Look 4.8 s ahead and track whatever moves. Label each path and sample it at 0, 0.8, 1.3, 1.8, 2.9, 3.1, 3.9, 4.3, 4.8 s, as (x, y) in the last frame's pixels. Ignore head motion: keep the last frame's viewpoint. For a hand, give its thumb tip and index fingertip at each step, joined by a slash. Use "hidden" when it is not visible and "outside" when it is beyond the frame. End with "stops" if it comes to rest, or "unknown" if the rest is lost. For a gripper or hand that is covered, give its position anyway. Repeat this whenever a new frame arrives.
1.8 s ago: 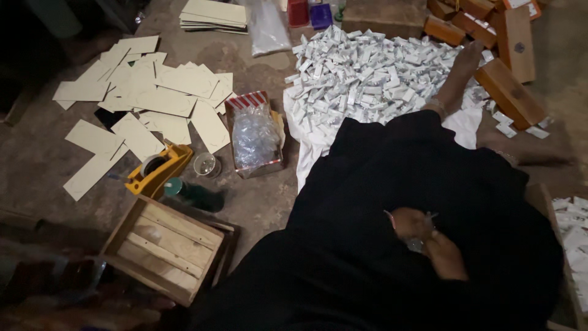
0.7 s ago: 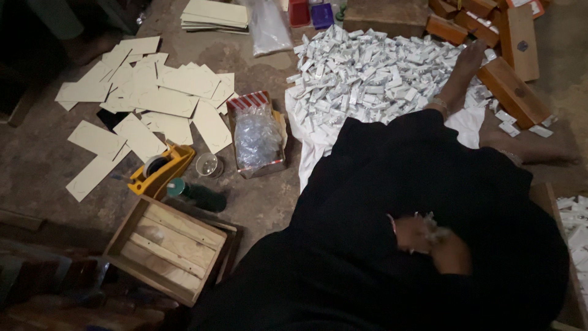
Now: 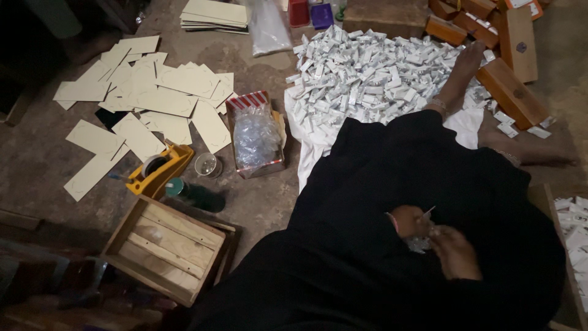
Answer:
clear plastic bag of small parts: (256, 138) (256, 138) (256, 138) (256, 138) (256, 138) (256, 138) (256, 138) (255, 130) (281, 141)
left hand: (431, 227)/(428, 231) (429, 226)/(425, 234) (431, 231)/(427, 237) (421, 236)/(419, 237) (423, 224)/(421, 232) (417, 223)/(418, 232) (317, 148)/(318, 145) (262, 135)/(263, 135) (260, 141)/(258, 131)
right hand: (440, 231)/(437, 228) (433, 230)/(430, 230) (433, 231)/(428, 234) (428, 242)/(428, 240) (435, 244)/(437, 243) (433, 244)/(434, 241) (445, 241)/(441, 235) (436, 234)/(435, 232) (422, 227)/(413, 216)

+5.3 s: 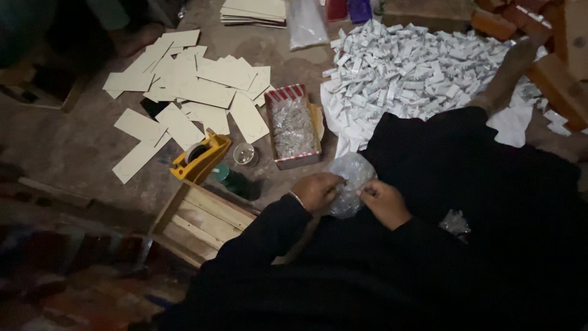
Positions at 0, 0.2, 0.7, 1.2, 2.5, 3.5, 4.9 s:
clear plastic bag of small parts: (349, 184) (349, 178) (348, 176) (344, 185) (352, 182) (356, 173) (352, 177)
left hand: (339, 190)/(344, 179) (340, 197)/(338, 179) (338, 192)/(340, 189) (335, 188)/(330, 180) (339, 174)/(342, 171) (359, 179)/(362, 172) (331, 166)/(331, 138)
right hand: (358, 192)/(363, 193) (360, 192)/(360, 194) (360, 200)/(368, 181) (361, 194)/(364, 192) (361, 193)/(366, 196) (364, 197)/(366, 187) (369, 198)/(377, 178)

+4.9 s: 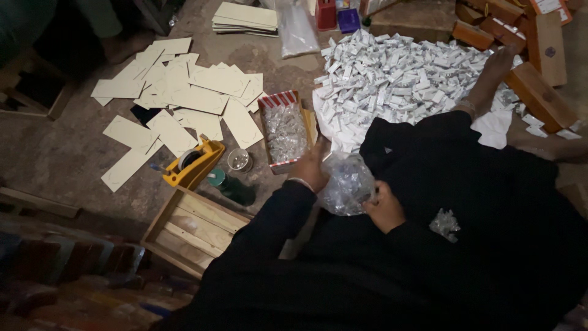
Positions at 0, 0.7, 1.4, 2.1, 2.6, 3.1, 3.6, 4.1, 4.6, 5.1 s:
clear plastic bag of small parts: (346, 183) (343, 182) (337, 187) (330, 182) stops
thin metal hand tool: hidden hidden hidden (430, 216) (438, 219) (444, 230) hidden hidden hidden hidden
left hand: (326, 173)/(325, 145) (335, 197)/(334, 196) (320, 208)/(318, 194) (430, 233)/(432, 233) (430, 236)/(436, 231) (434, 238)/(441, 231) (420, 252)/(425, 257) (441, 237)/(436, 236) (440, 240)/(436, 229) (434, 245)/(437, 236)
right hand: (364, 204)/(371, 184) (417, 209)/(421, 199) (439, 226)/(444, 215) (451, 234)/(452, 225) (450, 235)/(442, 232) (461, 230)/(454, 227) (443, 228)/(440, 229) (442, 229)/(444, 224) (440, 228)/(437, 228) (440, 238)/(435, 237)

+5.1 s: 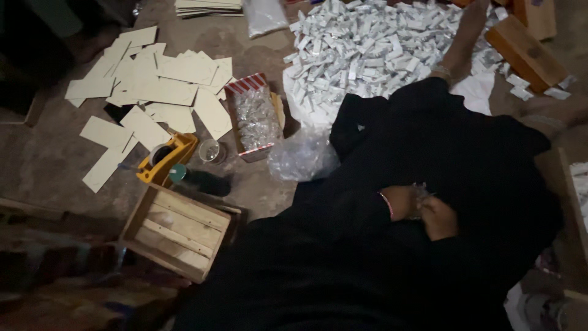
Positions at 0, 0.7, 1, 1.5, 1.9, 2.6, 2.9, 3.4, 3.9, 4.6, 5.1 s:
left hand: (420, 216)/(423, 207) (418, 202)/(418, 202) (415, 205)/(416, 201) (414, 208)/(413, 207) (412, 202)/(410, 206) (418, 202)/(418, 202) (420, 197)/(422, 197) (420, 199)/(418, 199) (413, 199)/(414, 197) (416, 207)/(418, 203) (417, 211)/(420, 204)
right hand: (424, 208)/(419, 208) (417, 211)/(419, 207) (416, 211)/(416, 206) (411, 215)/(414, 215) (424, 206)/(424, 208) (438, 198)/(437, 195) (429, 201)/(427, 198) (422, 203)/(420, 200) (419, 198)/(416, 196) (420, 201)/(416, 200) (418, 204)/(415, 202)

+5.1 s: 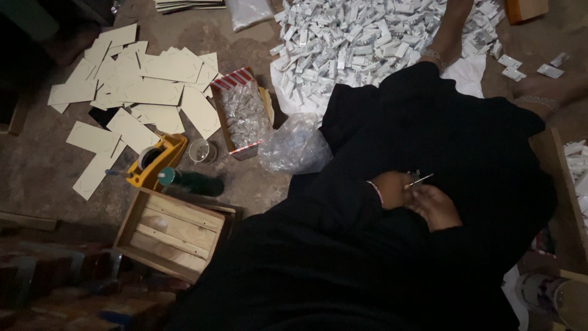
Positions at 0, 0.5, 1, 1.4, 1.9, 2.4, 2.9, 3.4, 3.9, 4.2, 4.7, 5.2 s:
bunch of small clear plastic pieces: (413, 188) (409, 195) (407, 192) (413, 194) (418, 196) (408, 199) (411, 198) (411, 200) (411, 200) (417, 197) (406, 199) (408, 200)
thin metal hand tool: (420, 180) (411, 176) (409, 183) (408, 177) (418, 159) (417, 178) (414, 170) (423, 173) (422, 173) (424, 184) (406, 183) (411, 178)
left hand: (414, 198)/(417, 191) (401, 190)/(398, 192) (403, 198)/(400, 195) (399, 194)/(401, 193) (413, 181)/(415, 179) (412, 188)/(413, 188) (412, 186)/(411, 188) (410, 190)/(407, 193) (414, 182)/(412, 182) (410, 188)/(409, 190) (403, 191)/(401, 189) (397, 185)/(393, 183)
right hand: (415, 191)/(413, 189) (413, 193)/(410, 185) (409, 195)/(405, 193) (426, 195)/(422, 189) (465, 193)/(455, 193) (482, 191)/(465, 182) (490, 182)/(476, 174) (468, 181)/(475, 175) (418, 190)/(412, 188) (438, 183)/(430, 180) (418, 185)/(414, 182) (417, 190)/(412, 193)

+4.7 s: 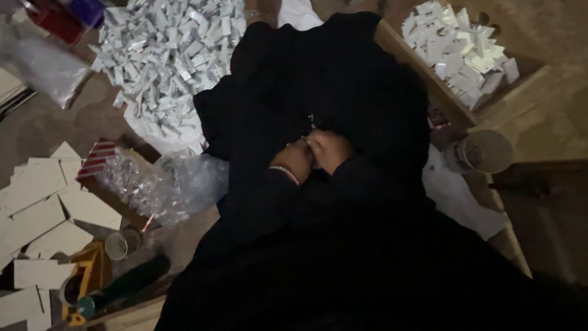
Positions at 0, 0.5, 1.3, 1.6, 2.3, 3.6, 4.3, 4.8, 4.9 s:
thin metal hand tool: (306, 142) (310, 132) (310, 131) (322, 129) (301, 129) (312, 130) (298, 133) stops
left hand: (308, 151)/(307, 149) (303, 147)/(300, 146) (310, 145)/(311, 146) (321, 148)/(318, 146) (307, 136)/(312, 136) (317, 145)/(317, 145) (304, 144)/(305, 143) stops
right hand: (312, 139)/(309, 138) (314, 144)/(313, 149) (316, 153)/(313, 147) (326, 151)/(325, 145) (319, 134)/(320, 130) (314, 141)/(314, 139) (312, 146)/(309, 143) stops

